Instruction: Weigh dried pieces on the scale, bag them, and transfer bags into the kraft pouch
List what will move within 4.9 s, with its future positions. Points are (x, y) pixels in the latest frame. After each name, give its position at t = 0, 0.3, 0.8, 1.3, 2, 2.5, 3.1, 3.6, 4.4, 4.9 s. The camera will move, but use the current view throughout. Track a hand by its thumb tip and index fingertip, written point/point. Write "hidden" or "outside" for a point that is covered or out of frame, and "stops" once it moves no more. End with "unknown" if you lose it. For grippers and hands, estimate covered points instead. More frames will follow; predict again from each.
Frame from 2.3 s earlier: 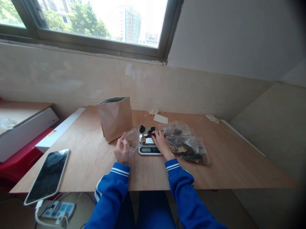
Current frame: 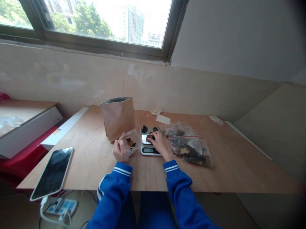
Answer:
clear zip bag with red seal: (131, 142) (131, 142) (131, 143) (130, 142) (126, 142) stops
dark oval dried piece: hidden hidden hidden hidden (153, 134) (153, 134) (153, 134) (153, 134) (128, 136) (135, 145)
long dark dried strip: (151, 137) (152, 136) (143, 134) hidden hidden hidden hidden hidden hidden hidden
curled brown dried piece: hidden hidden hidden hidden (141, 135) (128, 144) hidden hidden hidden hidden
left hand: (122, 141)/(124, 144) (121, 140)/(124, 144) (122, 140)/(124, 145) (119, 141)/(122, 144) (113, 145)/(116, 146) (114, 145)/(116, 149) (112, 143)/(115, 145) stops
right hand: (149, 138)/(149, 137) (152, 135)/(151, 136) (141, 132)/(141, 133) (147, 133)/(142, 133) (142, 137)/(139, 137) (134, 146)/(127, 150) (147, 136)/(149, 127) (151, 133)/(151, 133) (127, 133)/(125, 134) (150, 133)/(147, 132)

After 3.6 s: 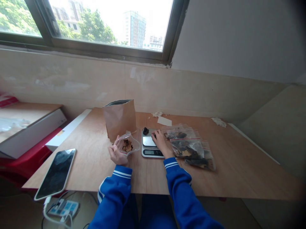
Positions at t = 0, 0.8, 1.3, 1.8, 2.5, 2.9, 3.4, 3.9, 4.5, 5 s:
dark oval dried piece: (154, 135) (130, 137) (136, 147) (136, 150) hidden hidden (133, 155) (135, 159) hidden hidden
small tan dried piece: hidden (157, 139) (157, 139) (157, 139) (157, 139) (157, 139) (157, 139) (157, 139) (149, 137) (141, 135)
right hand: (153, 135)/(152, 135) (128, 135)/(126, 135) (151, 135)/(148, 133) (135, 148)/(133, 147) (138, 150)/(137, 148) (139, 149)/(136, 149) (136, 157)/(132, 156) (135, 161)/(133, 161) (153, 139)/(152, 136) (142, 138)/(141, 136)

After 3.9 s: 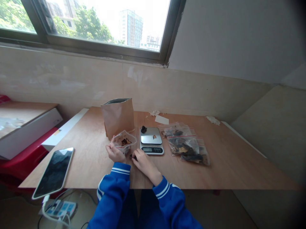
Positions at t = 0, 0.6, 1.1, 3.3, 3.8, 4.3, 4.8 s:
clear zip bag with red seal: (124, 141) (125, 141) (126, 142) (141, 141) (151, 154) (157, 156) (152, 156)
small tan dried piece: (154, 137) (147, 135) (140, 133) hidden hidden hidden hidden
left hand: (110, 143)/(115, 144) (112, 142)/(116, 141) (113, 142)/(117, 143) (138, 156)/(143, 148) (139, 148)/(136, 142) (142, 146)/(144, 146) (139, 146)/(138, 145)
right hand: (134, 158)/(132, 158) (151, 137)/(150, 134) (141, 136)/(139, 133) (141, 150)/(145, 137) (166, 148)/(155, 148) (175, 149)/(167, 151) (168, 149)/(165, 149)

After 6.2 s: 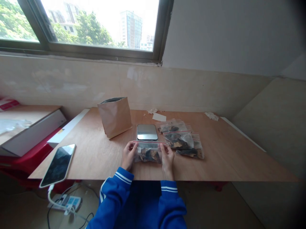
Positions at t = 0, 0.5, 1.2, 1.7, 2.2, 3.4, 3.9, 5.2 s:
clear zip bag with red seal: (148, 153) (147, 154) (148, 153) (147, 154) (147, 154) (145, 156) (146, 154) (177, 152)
left hand: (137, 144)/(138, 143) (140, 145)/(141, 145) (139, 145)/(140, 145) (141, 146)/(141, 146) (143, 147)/(143, 147) (143, 150)/(144, 149) (140, 146)/(142, 147) (115, 130)/(98, 125)
right hand: (161, 145)/(160, 145) (158, 146)/(156, 146) (158, 146)/(157, 146) (156, 146)/(155, 147) (151, 147)/(150, 147) (150, 147)/(146, 150) (152, 147)/(150, 149) (178, 146)/(176, 142)

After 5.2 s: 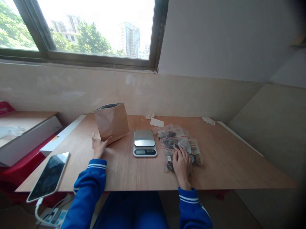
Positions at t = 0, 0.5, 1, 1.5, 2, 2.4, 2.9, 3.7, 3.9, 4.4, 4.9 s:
clear zip bag with red seal: (175, 159) (175, 159) (175, 154) (175, 155) (174, 155) (175, 158) (144, 144) (125, 156) (125, 155) (131, 145) (129, 144)
left hand: (112, 137)/(95, 131) (114, 140)/(112, 133) (113, 144)/(104, 135) (111, 152)/(103, 143) (110, 152)/(108, 149) (110, 152)/(111, 153) (119, 159)/(123, 161) (123, 153)/(127, 163) (122, 152)/(125, 163) (116, 156)/(123, 162) (123, 139)/(126, 139)
right hand: (176, 152)/(174, 148) (178, 154)/(175, 149) (177, 150)/(172, 145) (177, 150)/(172, 147) (176, 150)/(173, 149) (176, 152)/(175, 152) (152, 139)/(150, 142) (121, 153)/(122, 157) (121, 154)/(122, 156) (140, 134)/(141, 136) (135, 135)/(133, 134)

